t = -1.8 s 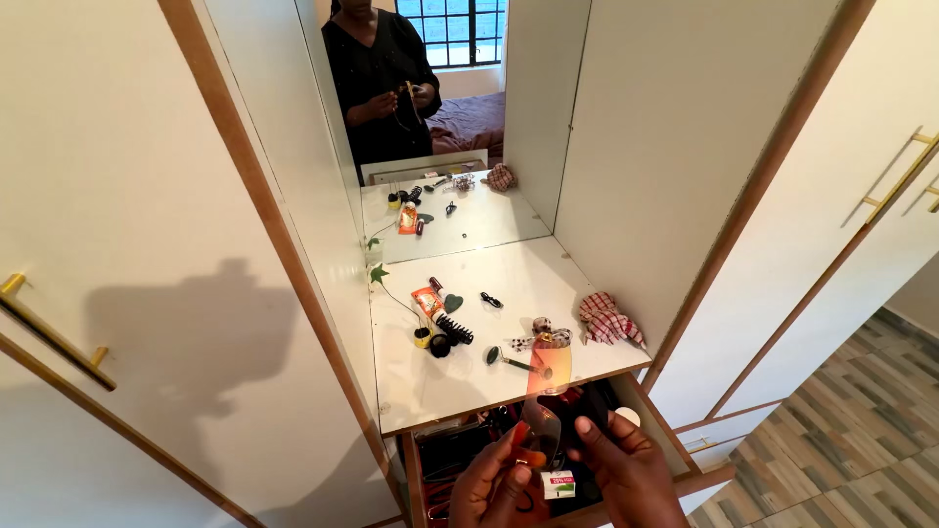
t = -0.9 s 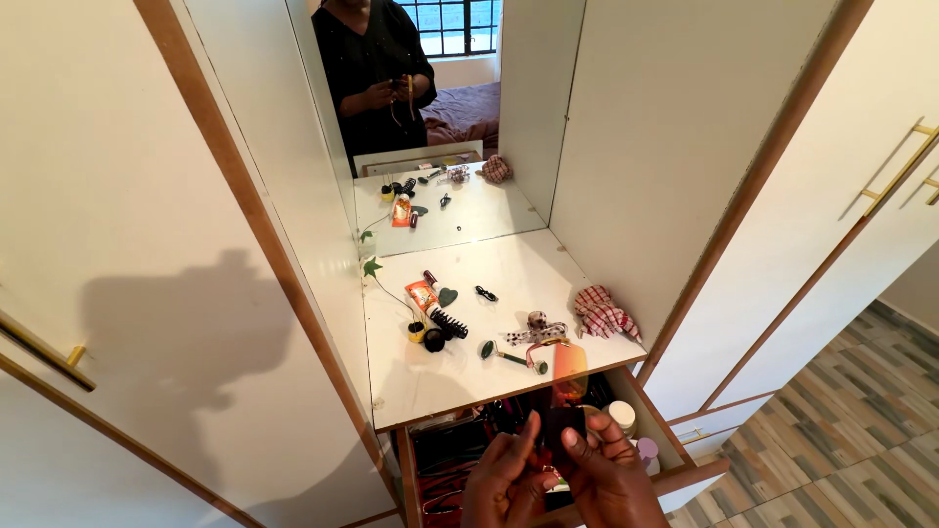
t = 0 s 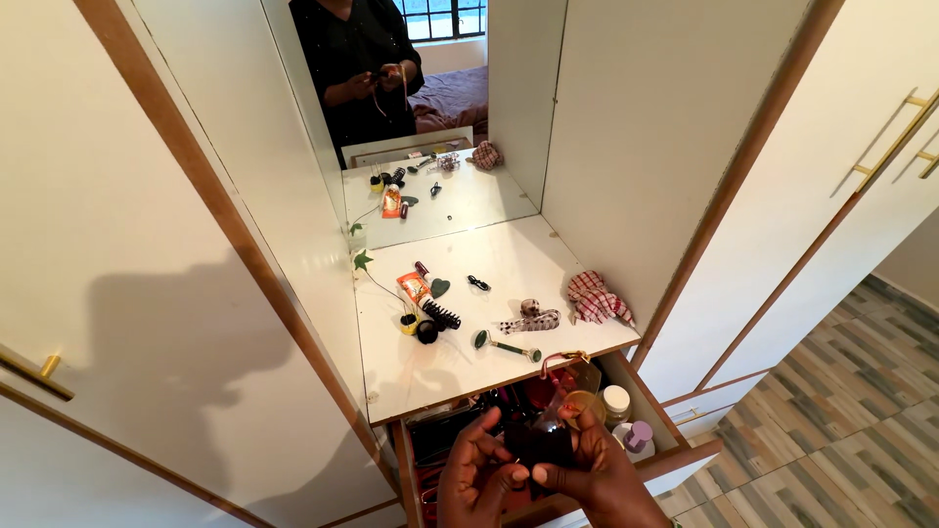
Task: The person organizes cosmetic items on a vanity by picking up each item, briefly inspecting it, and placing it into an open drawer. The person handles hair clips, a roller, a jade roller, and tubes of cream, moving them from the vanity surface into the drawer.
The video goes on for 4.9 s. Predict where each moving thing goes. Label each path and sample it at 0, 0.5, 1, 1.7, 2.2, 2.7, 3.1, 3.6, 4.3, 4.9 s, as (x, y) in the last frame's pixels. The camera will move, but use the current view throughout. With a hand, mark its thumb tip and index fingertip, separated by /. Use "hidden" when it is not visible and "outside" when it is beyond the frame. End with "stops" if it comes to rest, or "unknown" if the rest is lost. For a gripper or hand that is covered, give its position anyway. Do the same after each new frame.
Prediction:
orange-tinted sunglasses with gold and pink arms: (555, 414) (549, 414) (554, 424) (543, 420) (563, 434) (558, 434) (535, 411) (561, 437) (556, 436) (550, 434)
small black cleaning cloth: (538, 446) (544, 449) (548, 446) (566, 451) (557, 443) (550, 480) (583, 424) (583, 424) (588, 427) (569, 434)
left hand: (520, 462)/(493, 415) (529, 472)/(515, 431) (547, 496)/(538, 449) (538, 491)/(523, 441) (553, 506)/(542, 458) (510, 471)/(496, 433) (505, 464)/(500, 432) (562, 500)/(539, 430) (550, 494)/(539, 437) (541, 489)/(523, 431)
right hand: (538, 470)/(544, 403) (544, 456)/(539, 425) (557, 441)/(539, 430) (573, 451)/(560, 418) (577, 444)/(570, 408) (540, 492)/(547, 413) (602, 417)/(587, 404) (578, 423)/(587, 395) (600, 412)/(606, 391) (563, 441)/(594, 382)

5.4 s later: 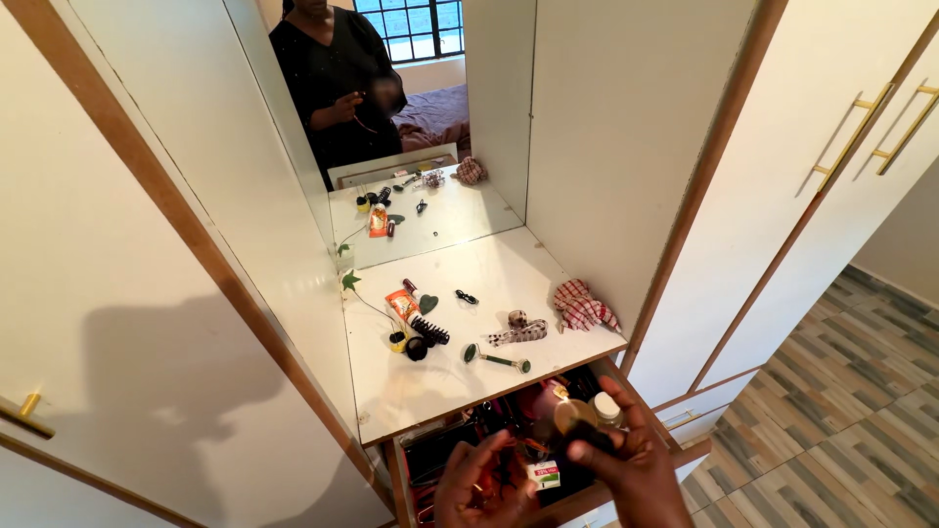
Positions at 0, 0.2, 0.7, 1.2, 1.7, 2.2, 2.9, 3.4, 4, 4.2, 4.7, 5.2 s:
orange-tinted sunglasses with gold and pink arms: (540, 440) (530, 436) (563, 419) (545, 427) (533, 438) (517, 424) (547, 452) (533, 436) (548, 466) (543, 448) (562, 457) (540, 471)
small black cleaning cloth: (587, 439) (598, 423) (596, 433) (550, 445) (573, 461) (546, 454) (630, 397) (580, 436) (577, 456) (569, 453) (657, 417) (635, 471)
left hand: (529, 488)/(499, 427) (522, 484)/(496, 431) (535, 490)/(503, 428) (540, 485)/(522, 440) (532, 475)/(514, 459) (519, 467)/(509, 451) (541, 494)/(531, 475) (500, 469)/(498, 465) (555, 507)/(544, 464) (542, 499)/(538, 481) (540, 493)/(539, 477) (534, 502)/(520, 474)
right hand: (573, 447)/(603, 385) (621, 407)/(598, 395) (595, 415)/(592, 388) (541, 452)/(571, 394) (582, 425)/(558, 413) (553, 478)/(543, 423) (630, 403)/(626, 392) (578, 445)/(576, 414) (554, 458)/(552, 436) (558, 455)/(560, 435) (662, 417)/(666, 400) (628, 477)/(603, 434)

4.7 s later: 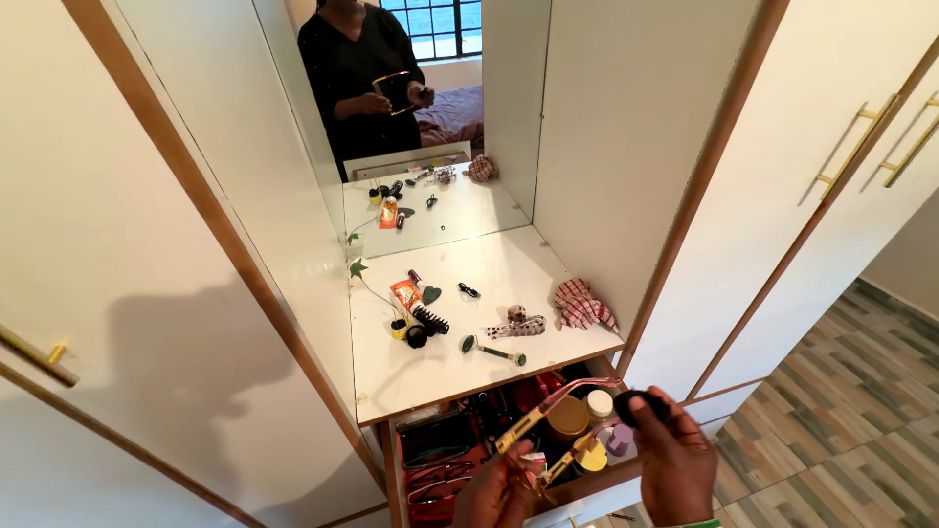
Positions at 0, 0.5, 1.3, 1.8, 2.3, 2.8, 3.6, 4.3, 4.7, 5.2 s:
orange-tinted sunglasses with gold and pink arms: (546, 441) (521, 451) (508, 443) (449, 439) (393, 426) (428, 427) (461, 481) (468, 502) (471, 521) (472, 520)
small black cleaning cloth: (640, 408) (613, 455) (595, 413) (524, 469) (542, 431) (551, 438) (557, 449) (554, 456) stops
left hand: (523, 474)/(524, 460) (516, 481)/(505, 456) (501, 485)/(501, 469) (449, 447)/(446, 427) (402, 434)/(398, 416) (438, 438)/(424, 429) (453, 507)/(443, 468) (465, 524)/(454, 496) (447, 522)/(448, 522) (444, 526)/(442, 522)
right hand: (644, 406)/(650, 392) (606, 461)/(585, 419) (599, 418)/(575, 376) (527, 480)/(487, 454) (547, 431)/(533, 409) (551, 429)/(542, 413) (553, 446)/(545, 430) (551, 453)/(543, 438) stops

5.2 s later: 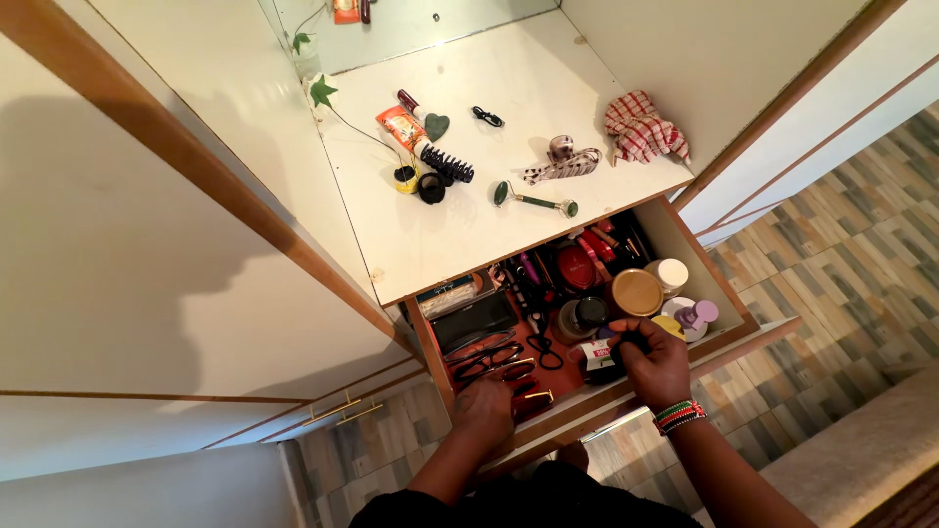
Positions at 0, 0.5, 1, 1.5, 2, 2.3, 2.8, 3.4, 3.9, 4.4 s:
orange-tinted sunglasses with gold and pink arms: (528, 403) (508, 395) (508, 395) (508, 395) (508, 395) (508, 395) hidden hidden hidden hidden
small black cleaning cloth: (629, 348) (637, 344) (628, 333) (625, 317) (629, 209) (617, 173) (623, 183) (599, 202) (575, 220) (551, 239)
large leopard-print claw hair clip: (562, 163) (562, 163) (562, 163) (562, 163) (562, 163) (572, 174) (564, 177) (514, 253) (476, 230) (519, 253)
left hand: (503, 415)/(498, 409) (462, 363)/(450, 316) (464, 363)/(447, 289) (456, 346)/(433, 271) (471, 332)/(434, 260) (475, 332)/(435, 263) (493, 287)/(434, 267) (518, 269)/(498, 250) (516, 269)/(490, 255) (546, 281)/(515, 263)
right hand: (625, 345)/(614, 327) (630, 341)/(619, 324) (623, 329)/(615, 314) (620, 311)/(611, 296) (610, 207)/(614, 194) (588, 186)/(619, 130) (597, 190)/(604, 158) (584, 232)/(564, 169) (545, 283)/(504, 260) (551, 259)/(529, 223)

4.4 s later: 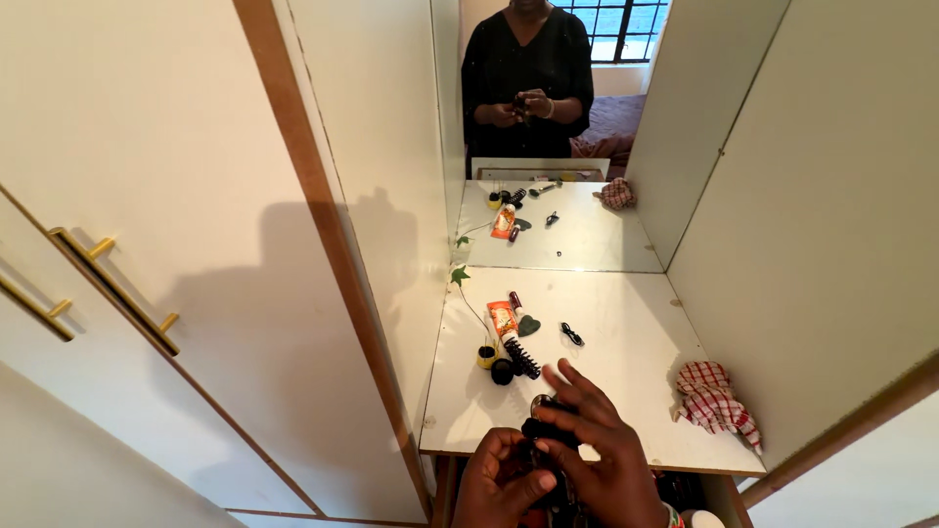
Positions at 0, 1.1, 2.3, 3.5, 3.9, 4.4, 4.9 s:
small black cleaning cloth: (550, 430) (562, 400) (597, 393) (589, 422) (592, 414) (520, 412) (518, 444)
large leopard-print claw hair clip: (547, 444) (524, 425) (550, 439) (532, 426) (535, 431) (516, 447) (490, 427)
left hand: (543, 468)/(529, 444) (502, 430)/(539, 430) (525, 444)/(534, 425) (515, 441)/(503, 415) (515, 447)/(513, 423) (514, 465)/(517, 431) (487, 447)/(488, 419)
right hand: (547, 447)/(535, 409) (583, 414)/(564, 378) (613, 401)/(596, 371) (609, 429)/(597, 409) (611, 422)/(606, 400) (554, 434)/(531, 403) (544, 458)/(520, 438)

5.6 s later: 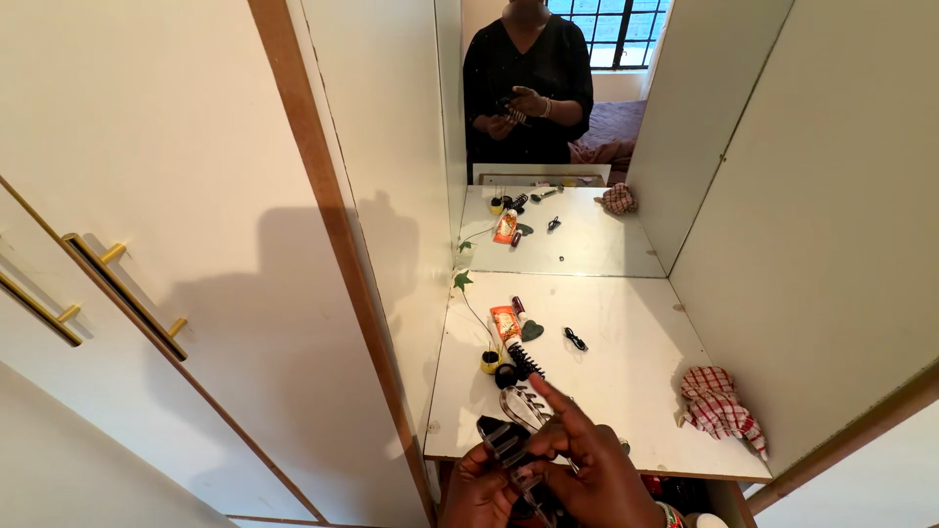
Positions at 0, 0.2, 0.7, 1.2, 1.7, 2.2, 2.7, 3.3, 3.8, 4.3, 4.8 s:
small black cleaning cloth: (505, 439) (538, 434) (617, 423) (643, 489) outside outside outside outside outside outside (629, 492)
large leopard-print claw hair clip: (522, 436) (481, 421) (507, 413) (492, 431) (482, 476) (485, 513) outside outside outside hidden hidden
left hand: (512, 461)/(514, 436) (484, 445)/(479, 417) (483, 437)/(483, 408) (489, 462)/(461, 422) (473, 499)/(454, 461) outside/(460, 495) outside/(502, 503) outside/(512, 516) outside (511, 521)/(513, 495) (512, 469)/(487, 409)
right hand: (537, 472)/(539, 378) (528, 505)/(522, 405) (633, 422)/(634, 387) (639, 496)/(638, 468) outside outside outside outside outside outside (624, 496)/(617, 474)

